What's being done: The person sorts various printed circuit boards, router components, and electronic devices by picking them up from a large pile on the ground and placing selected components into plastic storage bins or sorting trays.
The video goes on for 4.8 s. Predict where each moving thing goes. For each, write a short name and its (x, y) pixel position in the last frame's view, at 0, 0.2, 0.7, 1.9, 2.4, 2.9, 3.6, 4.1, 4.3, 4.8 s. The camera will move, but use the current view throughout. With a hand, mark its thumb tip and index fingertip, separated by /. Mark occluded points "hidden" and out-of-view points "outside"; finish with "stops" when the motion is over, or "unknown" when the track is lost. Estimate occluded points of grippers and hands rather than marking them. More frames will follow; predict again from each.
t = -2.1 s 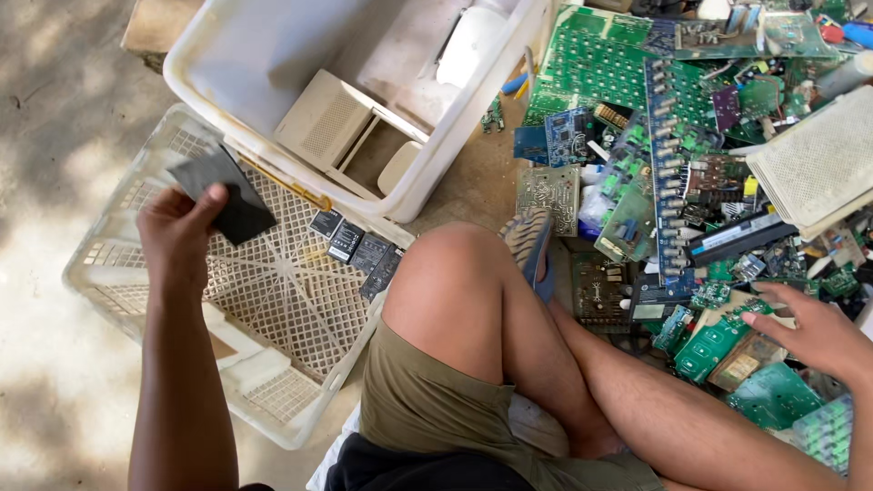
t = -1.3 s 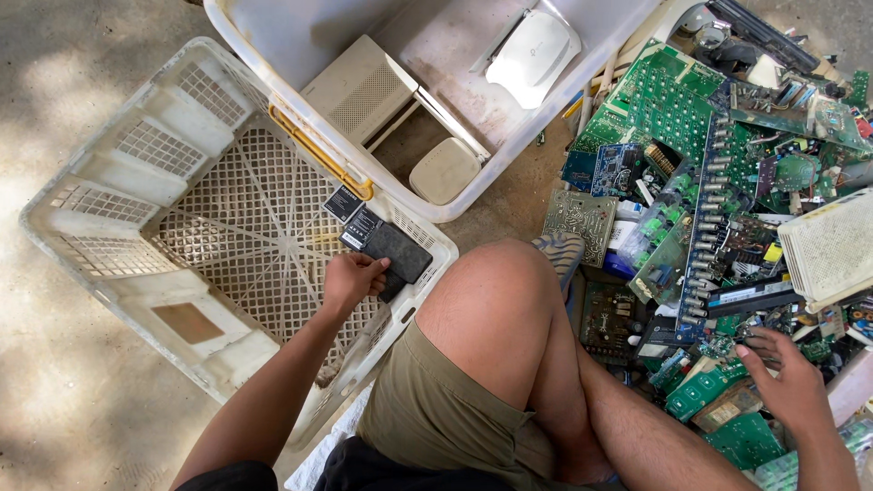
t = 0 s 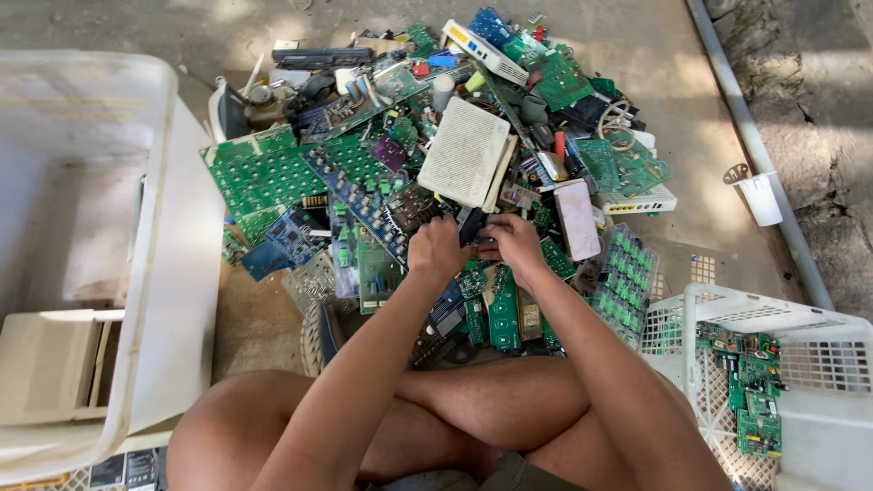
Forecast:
long black laptop battery: (468, 225) (470, 225) (427, 247) (377, 211) outside outside outside hidden hidden hidden
cream perforated router with antennas: (467, 153) (467, 153) (467, 153) (467, 153) (467, 153) (467, 153) (467, 153) (467, 153) (467, 153) (460, 170)
left hand: (470, 250)/(445, 225) (471, 253)/(447, 223) (399, 249)/(409, 258) (356, 283)/(341, 209) outside outside outside unknown
right hand: (490, 228)/(488, 221) (498, 222)/(497, 211) (504, 236)/(494, 196) (424, 308)/(444, 276) (433, 302)/(419, 265) (448, 296)/(443, 266) (432, 302)/(425, 279) (448, 259)/(448, 254) (483, 229)/(490, 225) (467, 218)/(476, 212)

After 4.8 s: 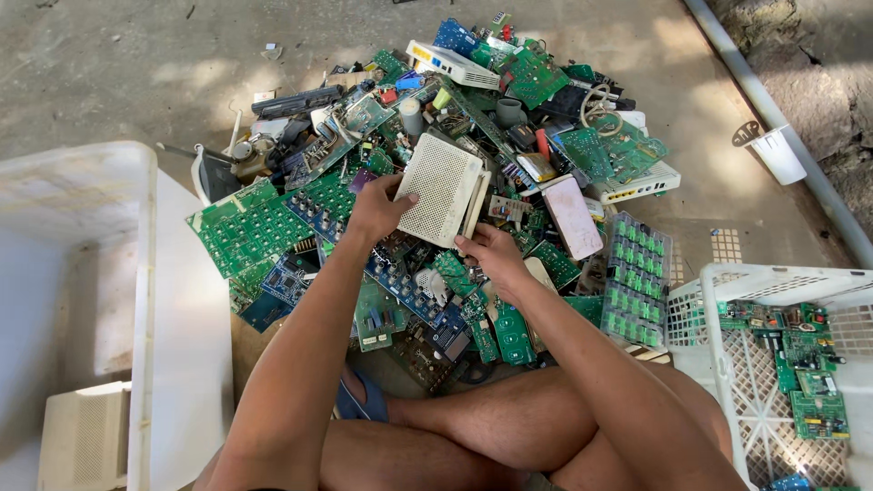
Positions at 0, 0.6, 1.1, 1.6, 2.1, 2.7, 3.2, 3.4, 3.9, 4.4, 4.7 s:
cream perforated router with antennas: (442, 191) (406, 237) (397, 334) outside (30, 454) (89, 447) (91, 440) (90, 441) (58, 447) stops
large green keyboard circuit board: (266, 222) (266, 222) (266, 222) (266, 222) (266, 222) (266, 222) (266, 222) (266, 222) (266, 222) (279, 211) (226, 187)
left hand: (419, 191)/(403, 174) (346, 263)/(344, 228) (296, 381)/(290, 382) outside (9, 409)/(13, 403) (105, 409)/(78, 379) (98, 441)/(65, 380) (95, 443)/(60, 386) (145, 248)/(144, 251) (217, 241)/(227, 246) (148, 210)/(156, 212)
right hand: (455, 237)/(467, 229) (429, 266)/(436, 244) (456, 317)/(438, 286) (463, 254)/(446, 255) (460, 256)/(453, 259) (470, 256)/(466, 261) (441, 268)/(436, 273) (446, 272)/(437, 274) (427, 280)/(420, 277) (416, 281)/(408, 275) (416, 283)/(409, 278)

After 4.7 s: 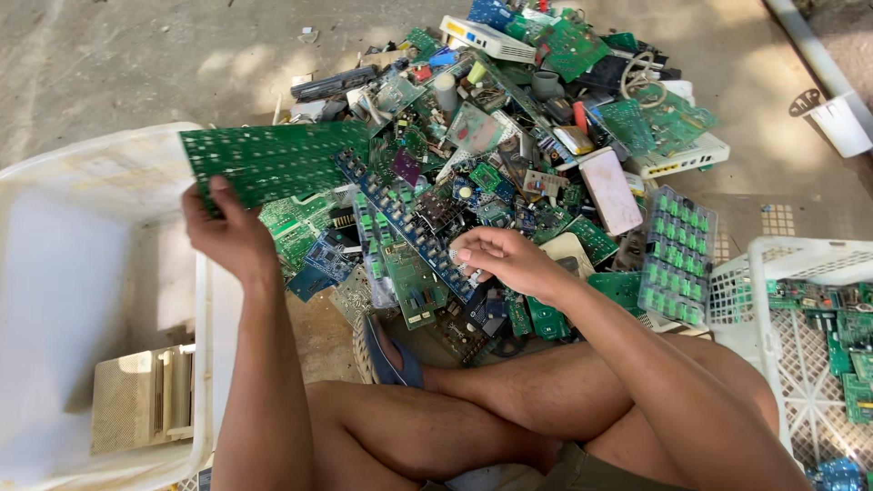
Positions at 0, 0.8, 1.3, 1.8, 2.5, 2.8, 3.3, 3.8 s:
large green keyboard circuit board: (280, 161) (408, 244) (421, 280) (406, 245) (406, 219) (407, 214) (431, 207) (437, 206)
left hand: (212, 183)/(218, 185) (314, 200)/(322, 201) (344, 207)/(354, 212) (310, 191)/(322, 191) (332, 202)/(327, 184) (337, 198)/(335, 185) (307, 217)/(335, 196) (311, 230)/(340, 186)
right hand: (460, 253)/(452, 248) (494, 250)/(475, 230) (470, 285)/(453, 271) (483, 280)/(473, 273) (470, 273)/(466, 268) (476, 271)/(471, 266) (508, 210)/(491, 209) (512, 212)/(494, 208)

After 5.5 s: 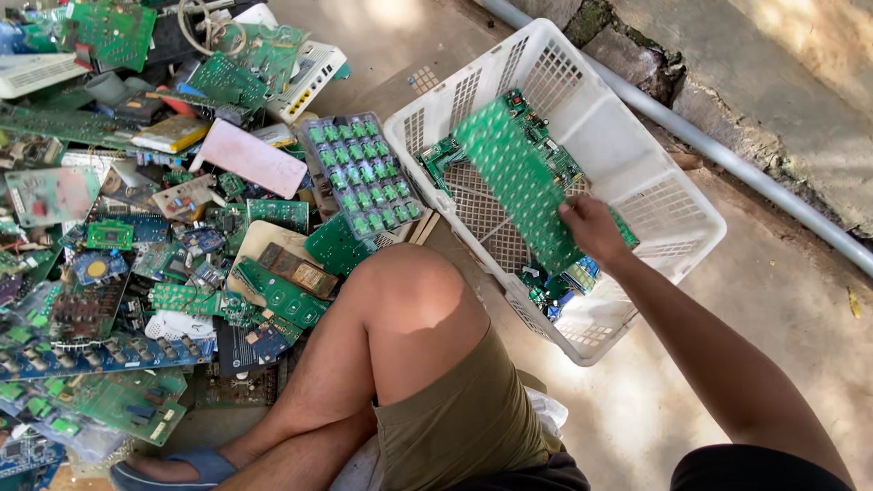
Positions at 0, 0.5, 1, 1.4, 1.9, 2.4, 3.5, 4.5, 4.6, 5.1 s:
large green keyboard circuit board: (521, 184) (479, 205) (483, 212) (477, 204) stops
long blue circuit board with metal connectors: (96, 359) (96, 359) (96, 359) (96, 359) (96, 359) (24, 366) outside (11, 310) (12, 310) (3, 311)
right hand: (561, 205)/(561, 213) (518, 225)/(514, 224) (513, 241)/(517, 218) (508, 213)/(509, 195) (192, 312)/(183, 294) (166, 362)/(165, 322) (113, 225)/(57, 190) (165, 185)/(160, 176) (166, 185)/(159, 175) (164, 194)/(148, 182)

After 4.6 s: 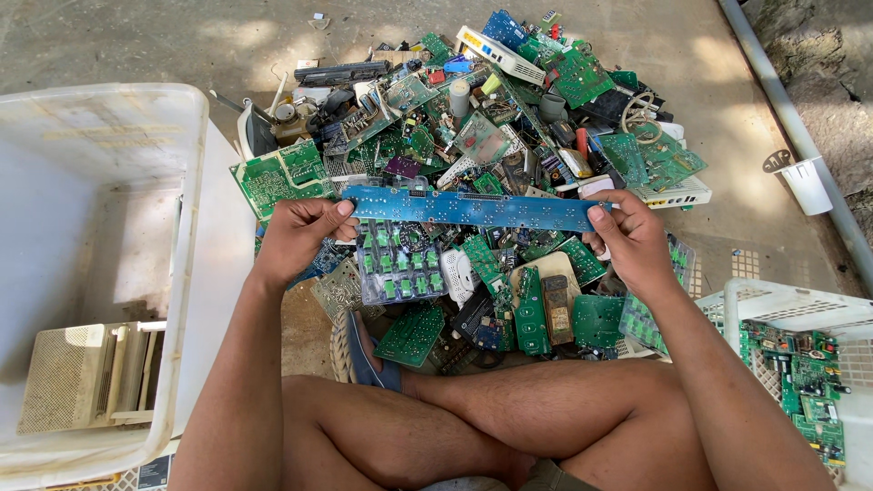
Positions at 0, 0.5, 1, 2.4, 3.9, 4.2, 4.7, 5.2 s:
long blue circuit board with metal connectors: (473, 210) (471, 207) (467, 207) (523, 222) (760, 430) stops
small green circuit board with blue wires: hidden hidden hidden hidden hidden hidden (509, 281) (478, 257)
left hand: (351, 204)/(355, 222) (327, 180)/(353, 212) (339, 217)/(349, 196) unknown
right hand: (596, 212)/(590, 200) (593, 216)/(587, 200) (577, 235)/(584, 222) (581, 257)/(548, 249) (761, 454)/(765, 440) (789, 393)/(804, 385) (480, 308)/(511, 299) (508, 286)/(503, 260)

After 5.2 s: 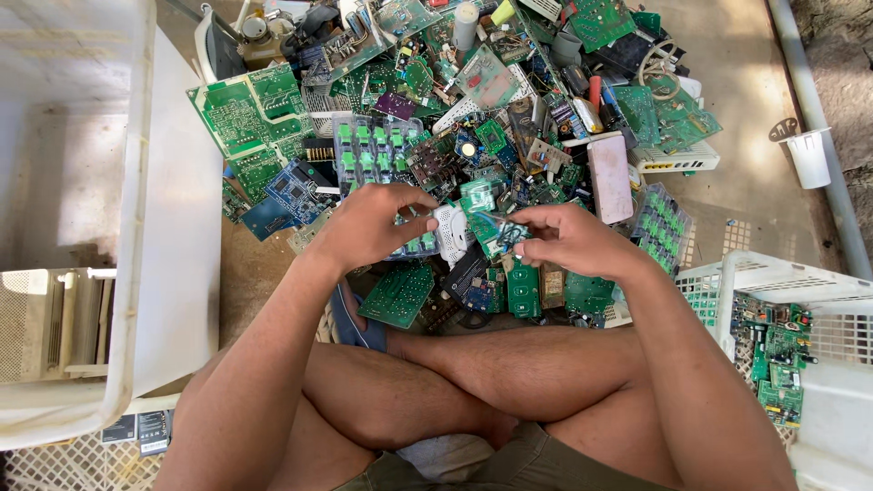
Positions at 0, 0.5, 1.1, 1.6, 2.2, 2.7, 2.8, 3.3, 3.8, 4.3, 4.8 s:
small green circuit board with blue wires: (488, 218) (480, 225) (488, 219) (502, 189) outside (777, 373) (779, 370) (769, 359) hidden hidden hidden
left hand: (435, 218)/(438, 206) (446, 203)/(455, 184) (441, 208)/(449, 185) (421, 209)/(432, 173) (382, 180)/(389, 160) (385, 191)/(389, 171) (386, 192)/(390, 174) (398, 194)/(403, 177) (421, 248)/(431, 222) (419, 237)/(424, 210) (430, 209)/(440, 198)
right hand: (521, 252)/(515, 222) (518, 246)/(499, 224) (537, 220)/(521, 201) (564, 204)/(551, 177) outside (764, 378)/(761, 374) (761, 375)/(759, 373) (750, 370)/(766, 369) (736, 252)/(734, 245) (484, 253)/(495, 230) (502, 212)/(494, 188)

